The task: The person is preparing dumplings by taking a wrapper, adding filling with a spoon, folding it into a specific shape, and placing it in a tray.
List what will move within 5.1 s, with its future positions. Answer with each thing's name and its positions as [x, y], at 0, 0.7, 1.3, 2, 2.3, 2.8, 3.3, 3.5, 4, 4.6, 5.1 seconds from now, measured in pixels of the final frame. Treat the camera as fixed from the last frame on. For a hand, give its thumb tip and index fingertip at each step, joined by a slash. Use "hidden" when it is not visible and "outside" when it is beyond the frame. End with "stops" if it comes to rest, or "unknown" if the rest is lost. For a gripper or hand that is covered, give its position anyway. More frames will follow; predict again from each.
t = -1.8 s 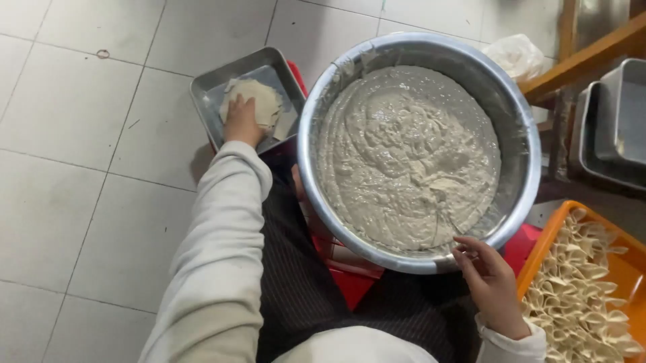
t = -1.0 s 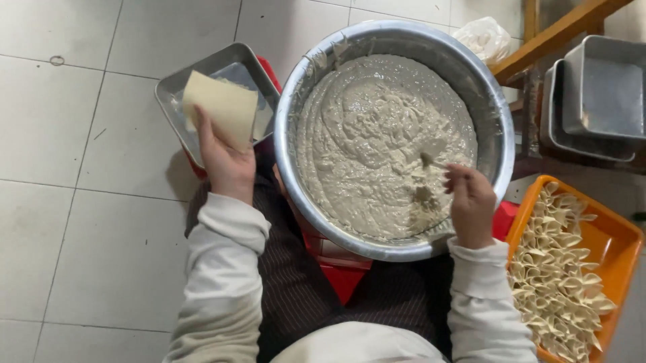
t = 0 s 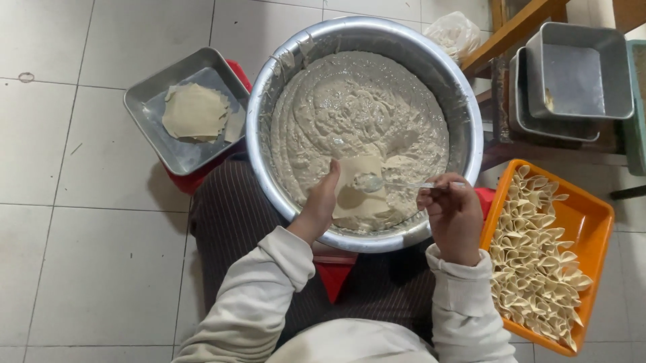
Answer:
metal spoon: [402, 185] [421, 208] hidden hidden hidden [409, 213] [409, 213] [409, 213] [409, 213] [409, 213] [412, 199]
dumpling wrapper: [360, 186] [351, 175] [381, 200] [387, 197] [386, 201] [474, 200] [590, 218] [561, 217] [571, 213] hidden hidden
left hand: [334, 161]/[354, 167] [322, 167]/[345, 163] [376, 195]/[390, 196] [371, 197]/[373, 187] [372, 201]/[374, 195] [380, 205]/[389, 199] [354, 182]/[362, 180] [351, 180]/[359, 178] [335, 168]/[341, 161] [216, 136]/[189, 109] [220, 136]/[208, 109]
right hand: [455, 182]/[440, 185] [438, 210]/[428, 217] [397, 193]/[401, 193] [383, 224]/[419, 203] [392, 220]/[411, 198] [465, 214]/[474, 200] [590, 211]/[584, 232] [556, 223]/[548, 226] [585, 209]/[564, 213] [428, 229]/[433, 200] [411, 223]/[411, 199]

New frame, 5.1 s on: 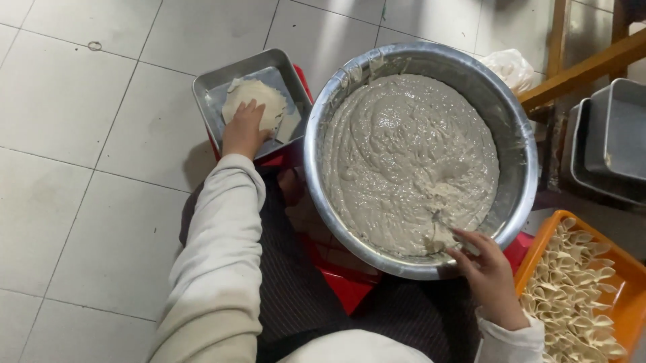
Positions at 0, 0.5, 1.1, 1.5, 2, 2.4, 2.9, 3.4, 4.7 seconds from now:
metal spoon: [452, 231] [479, 181] [466, 197] [441, 195] [475, 200] [441, 210] [466, 207] [478, 223] [452, 242]
dumpling wrapper: [254, 103] [253, 102] [251, 79] [368, 149] [364, 169] [403, 206] [389, 194] [376, 168] [400, 196]
left hand: [270, 134]/[263, 106] [264, 126]/[265, 106] [215, 74]/[234, 60] [338, 136]/[354, 130] [344, 152]/[351, 158] [385, 171]/[397, 185] [368, 165]/[392, 170] [352, 153]/[368, 153] [379, 170]/[402, 174]
right hand: [450, 255]/[453, 230] [499, 190]/[488, 186] [514, 211]/[495, 205] [469, 200]/[453, 195] [529, 220]/[509, 207] [503, 223]/[482, 219] [524, 224]/[507, 221] [531, 221]/[503, 223] [455, 247]/[474, 219]

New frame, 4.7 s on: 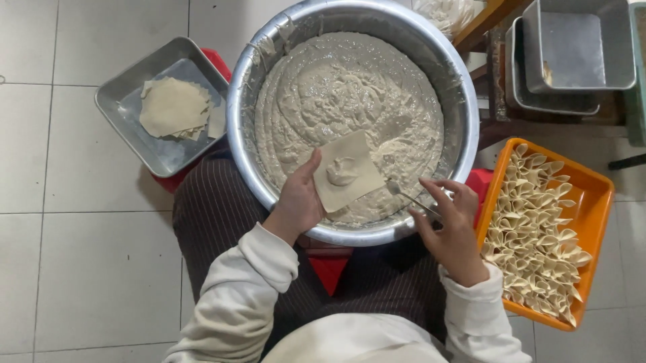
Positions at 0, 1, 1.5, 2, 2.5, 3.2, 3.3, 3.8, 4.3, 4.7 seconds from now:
metal spoon: [414, 202] [408, 204] [404, 205] [404, 205] [404, 205] [404, 205] [404, 205] [418, 207] [413, 194] [445, 168]
dumpling wrapper: [346, 171] [394, 184] [376, 200] [416, 216] [619, 217] [575, 234] [582, 234] hidden hidden hidden
left hand: [317, 150]/[344, 147] [390, 206]/[387, 189] [375, 202]/[373, 187] [371, 211]/[383, 200] [341, 179]/[354, 177] [334, 169]/[343, 163] [298, 146]/[307, 134] [198, 132]/[164, 101] [183, 131]/[191, 112] [185, 125]/[188, 112]
right hand: [410, 210]/[422, 178] [392, 192]/[420, 187] [388, 220]/[419, 200] [410, 232]/[403, 224] [605, 212]/[615, 208] [586, 226]/[563, 243] [634, 236]/[601, 233] [438, 242]/[441, 211] [438, 207]/[430, 208] [482, 179]/[472, 170]

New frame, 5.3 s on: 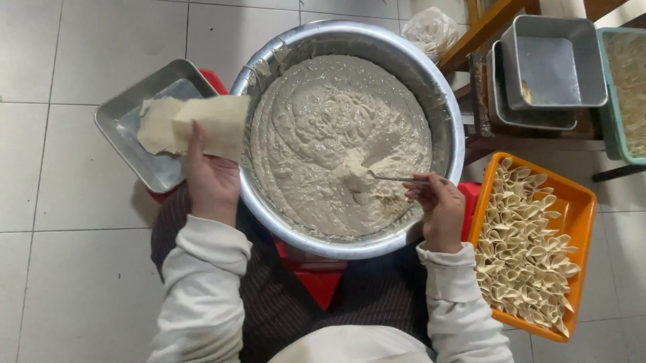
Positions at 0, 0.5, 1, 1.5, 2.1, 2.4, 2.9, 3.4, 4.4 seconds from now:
metal spoon: [396, 178] [421, 175] [390, 196] [411, 210] hidden hidden hidden hidden [407, 213]
dumpling wrapper: [214, 126] [332, 182] [342, 195] [339, 187] [363, 212] [383, 183] [378, 204] [379, 228] [555, 237]
left hand: [189, 115]/[199, 110] [315, 166]/[332, 166] [314, 167]/[338, 177] [312, 168]/[339, 166] [358, 196]/[374, 203] [368, 214]/[359, 180] [364, 211]/[364, 197] [364, 219]/[367, 211] [353, 215]/[362, 210]
right hand: [435, 174]/[419, 176] [479, 181]/[459, 178] [435, 194]/[421, 192] [431, 217]/[433, 206] [383, 208]/[388, 200] [396, 204]/[411, 198] [377, 225]/[413, 207] [380, 246]/[389, 233] [549, 233]/[558, 227]

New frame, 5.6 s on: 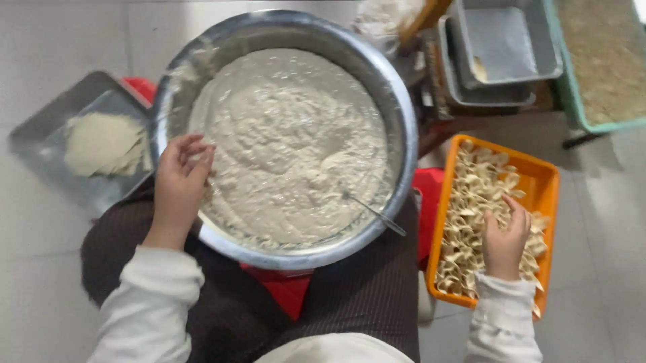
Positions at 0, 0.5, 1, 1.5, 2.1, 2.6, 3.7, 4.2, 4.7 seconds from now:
metal spoon: [373, 212] [371, 203] [369, 200] [377, 217] [351, 183] [379, 175] [344, 208] [363, 208] hidden
dumpling wrapper: [103, 143] [90, 143] [113, 137] [79, 136] [188, 162] [251, 186] [278, 224] [265, 195] [307, 220]
left hand: [210, 151]/[202, 139] [126, 149]/[118, 142] [124, 149]/[128, 147] [70, 148]/[77, 139] [175, 155]/[188, 145] [223, 183]/[247, 175] [261, 188]/[301, 192] [245, 184]/[274, 175] [303, 196]/[327, 194]
right hand: [490, 212]/[502, 196] [386, 222]/[387, 211] [391, 210]/[381, 209] [395, 216]/[386, 213] [371, 189]/[359, 187] [422, 178]/[401, 176] [388, 200]/[378, 208] [392, 224]/[380, 220] [337, 224]/[334, 222]

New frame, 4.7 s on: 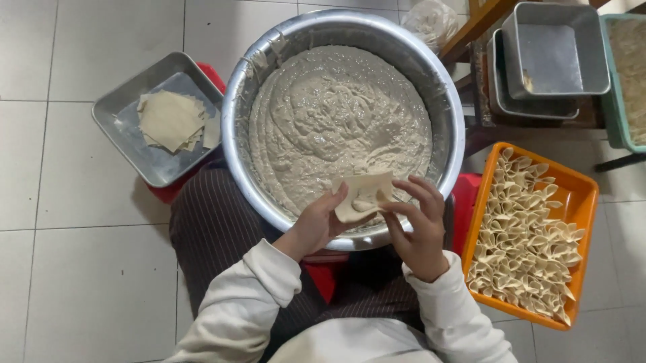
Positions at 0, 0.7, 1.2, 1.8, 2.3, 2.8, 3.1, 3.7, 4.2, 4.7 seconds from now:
metal spoon: hidden hidden [430, 205] [430, 205] [430, 205] [430, 205] [430, 205] [397, 203] [377, 202] [377, 200]
dumpling wrapper: [363, 198] [387, 191] [372, 209] [455, 215] [572, 193] [550, 177] hidden hidden hidden hidden
dumpling wrapper: hidden hidden hidden hidden hidden hidden [198, 104] [166, 114] [171, 111] [158, 110]
left hand: [352, 180]/[372, 182] [378, 218]/[381, 191] [358, 214]/[358, 206] [359, 214]/[363, 210] [318, 184]/[324, 176] [321, 176]/[326, 169] [287, 150]/[289, 141] [187, 136]/[181, 124] [187, 137]/[186, 117] [157, 134]/[162, 128]
right hand: [383, 208]/[382, 206] [388, 200]/[400, 196] [376, 225]/[405, 198] [446, 227]/[451, 213] [573, 201]/[563, 191] [548, 177]/[542, 176] [556, 166]/[538, 163] [425, 218]/[422, 199] [401, 212]/[393, 197] [394, 206]/[389, 200]

